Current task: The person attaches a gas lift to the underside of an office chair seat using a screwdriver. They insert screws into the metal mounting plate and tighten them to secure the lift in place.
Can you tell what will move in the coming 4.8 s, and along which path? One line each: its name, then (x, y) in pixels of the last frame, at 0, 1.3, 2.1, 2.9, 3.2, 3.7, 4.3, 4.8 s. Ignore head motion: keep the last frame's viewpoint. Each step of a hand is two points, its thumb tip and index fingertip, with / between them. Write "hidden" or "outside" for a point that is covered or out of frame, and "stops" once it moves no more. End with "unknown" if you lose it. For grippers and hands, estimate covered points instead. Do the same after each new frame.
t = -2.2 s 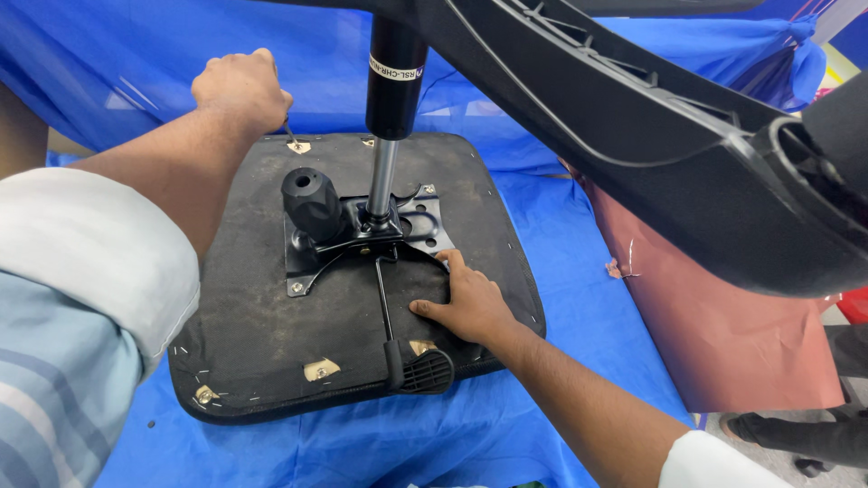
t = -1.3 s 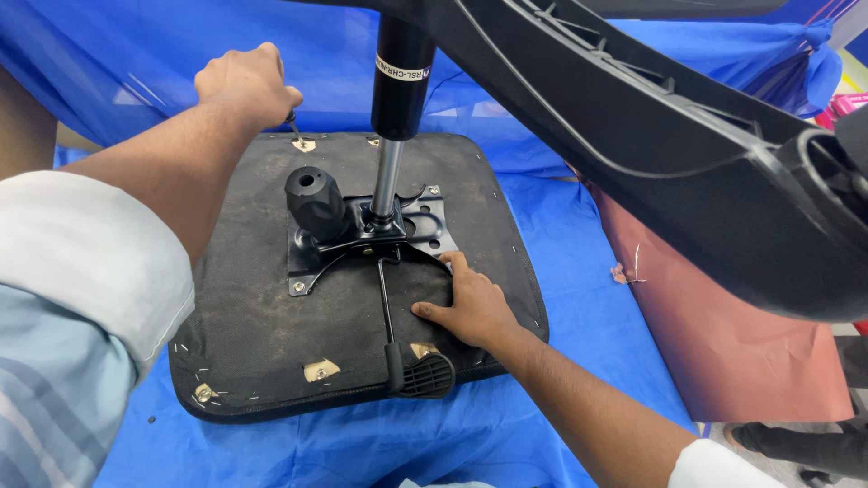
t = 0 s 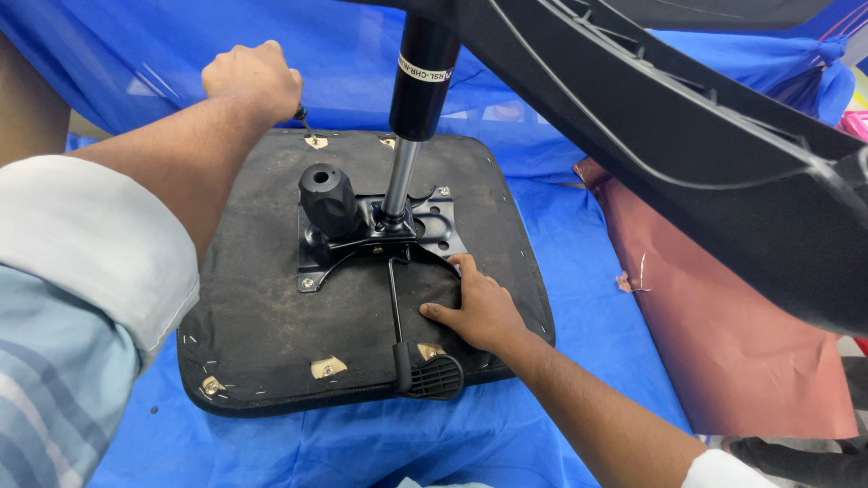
left hand: (293, 77)/(273, 72) (318, 90)/(291, 75) (317, 91)/(290, 69) (316, 85)/(288, 65) (316, 89)/(300, 64) (308, 94)/(288, 66) (309, 73)/(284, 63) (308, 83)/(287, 65)

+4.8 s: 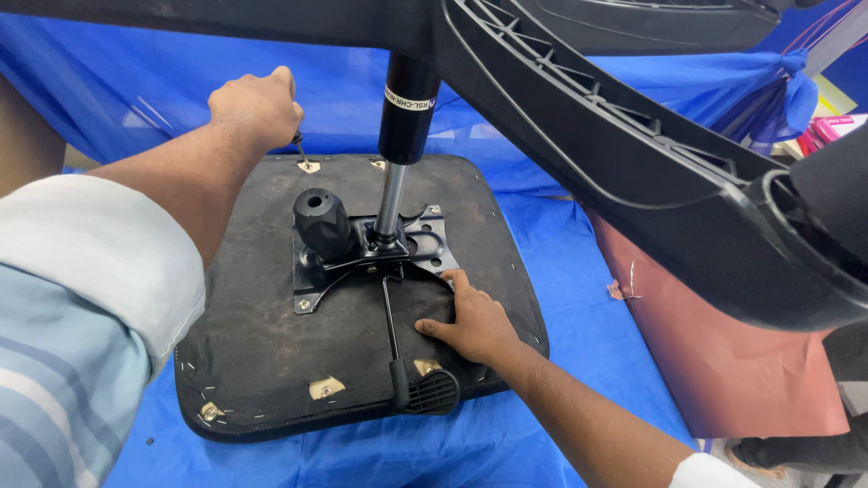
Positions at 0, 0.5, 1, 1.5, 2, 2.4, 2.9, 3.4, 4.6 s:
black gas lift with star-shaped chair base: (410, 100) (410, 100) (410, 100) (410, 100) (413, 96) (417, 84) (410, 99) stops
left hand: (299, 112)/(278, 96) (295, 119)/(275, 90) (303, 130)/(280, 96) (297, 121)/(274, 95) (291, 118)/(273, 96) (295, 121)/(275, 100) (294, 120)/(271, 107) (298, 111)/(269, 97) (296, 119)/(273, 100)
right hand: (418, 326)/(447, 277) (417, 328)/(445, 276) (417, 330)/(447, 280) (415, 330)/(445, 278) (367, 135)/(406, 108) (373, 123)/(385, 123) (405, 255)/(437, 212) (404, 327)/(427, 280) (408, 326)/(429, 284)

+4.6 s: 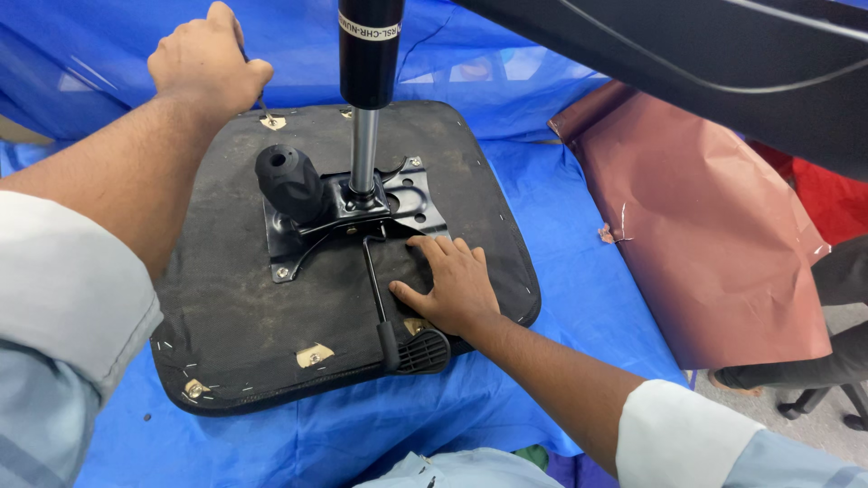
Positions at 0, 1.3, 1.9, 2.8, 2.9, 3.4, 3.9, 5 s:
screwdriver with patterned handle: (252, 79) (260, 90) (253, 88) (262, 84) (247, 82) (240, 276) (247, 278) (242, 285)
small silver screw: hidden hidden hidden hidden hidden (459, 267) (458, 232) (435, 193)
left hand: (251, 67)/(223, 44) (256, 70)/(231, 44) (261, 87)/(235, 77) (270, 85)/(252, 73) (261, 87)/(259, 83) (278, 321)/(264, 292) (293, 327)/(276, 292) (305, 328)/(253, 282)
right hand: (394, 289)/(413, 243) (399, 286)/(416, 243) (403, 287)/(418, 242) (407, 284)/(423, 240) (409, 283)/(424, 241) (482, 268)/(466, 271) (466, 236)/(461, 228) (438, 202)/(434, 196)

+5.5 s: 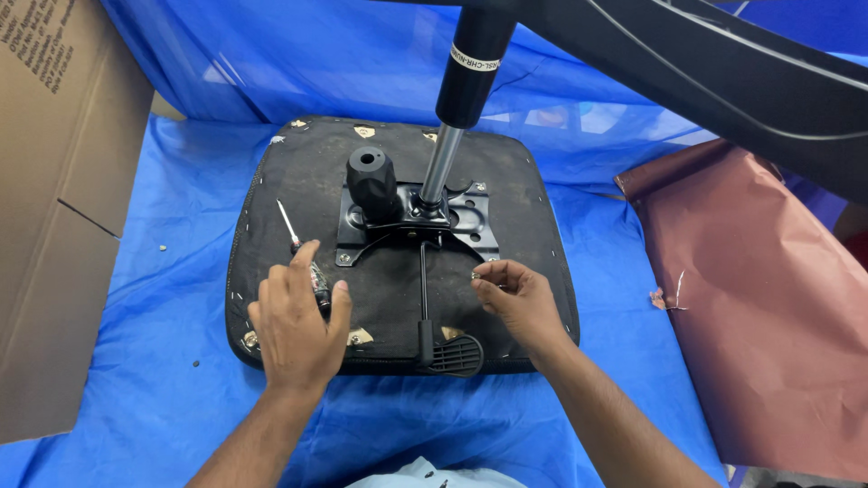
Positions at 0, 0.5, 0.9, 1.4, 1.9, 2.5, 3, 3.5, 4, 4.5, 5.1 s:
small silver screw: (475, 277) (450, 278) (415, 259) (355, 219) (338, 115) (418, 126) (427, 146) (421, 142) (414, 138) stops
left hand: (347, 286)/(317, 243) (448, 279)/(453, 273) (412, 265)/(419, 258) (354, 224)/(361, 217) (342, 127)/(344, 123) (421, 134)/(420, 132) (422, 141)/(423, 137) (427, 134)/(427, 129) (306, 186)/(308, 172) (329, 310)/(320, 258) (311, 313)/(304, 272)
right hand: (474, 282)/(473, 276) (448, 287)/(449, 281) (454, 243)/(460, 234) (423, 107)/(452, 103) (413, 87)/(451, 87) (411, 85)/(453, 77) (422, 96)/(463, 89) (415, 91)/(461, 83) (415, 130)/(462, 108) (449, 293)/(476, 276) (431, 324)/(462, 288)

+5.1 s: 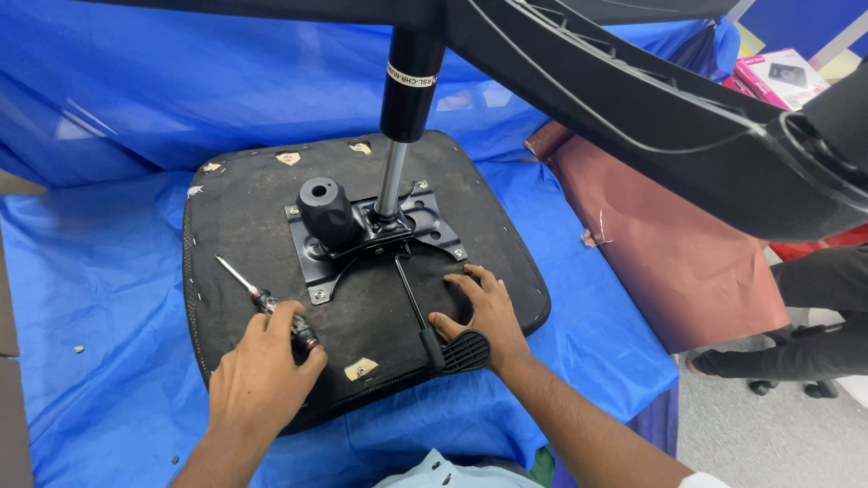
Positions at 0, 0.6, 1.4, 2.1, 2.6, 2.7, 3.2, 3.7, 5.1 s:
screwdriver with patterned handle: (275, 310) (274, 133) (321, 97) (337, 101) (339, 100) (337, 100) (352, 100) stops
left hand: (320, 348)/(295, 310) (283, 132)/(264, 126) (327, 89)/(307, 86) (345, 97)/(324, 94) (348, 99)/(328, 95) (347, 99)/(327, 96) (362, 93)/(348, 93) (350, 93)/(325, 79) (352, 90)/(333, 82)

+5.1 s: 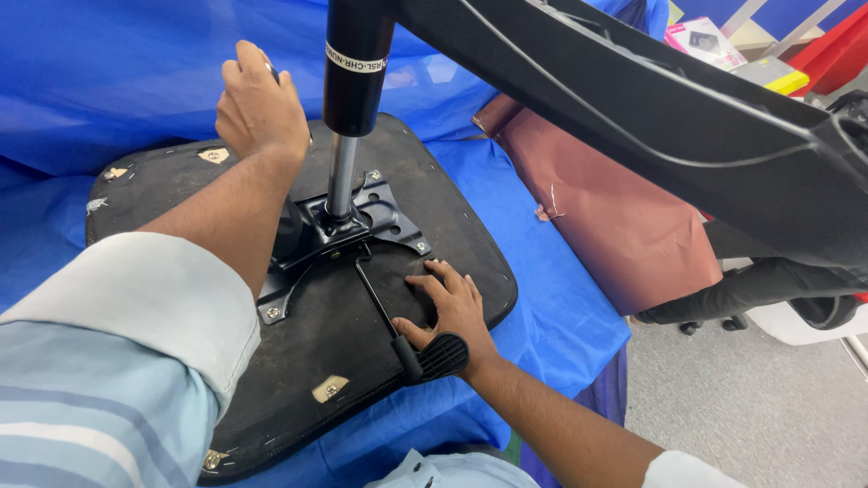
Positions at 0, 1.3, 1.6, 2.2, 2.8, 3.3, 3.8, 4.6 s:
screwdriver with patterned handle: (278, 84) (247, 77) (253, 77) (260, 75) (259, 76) (266, 81) stops
left hand: (283, 78)/(259, 69) (253, 67)/(231, 77) (263, 67)/(240, 76) (271, 72)/(246, 73) (265, 71)/(245, 73) (270, 78)/(234, 64) (271, 75)/(235, 61) (267, 80)/(249, 75)

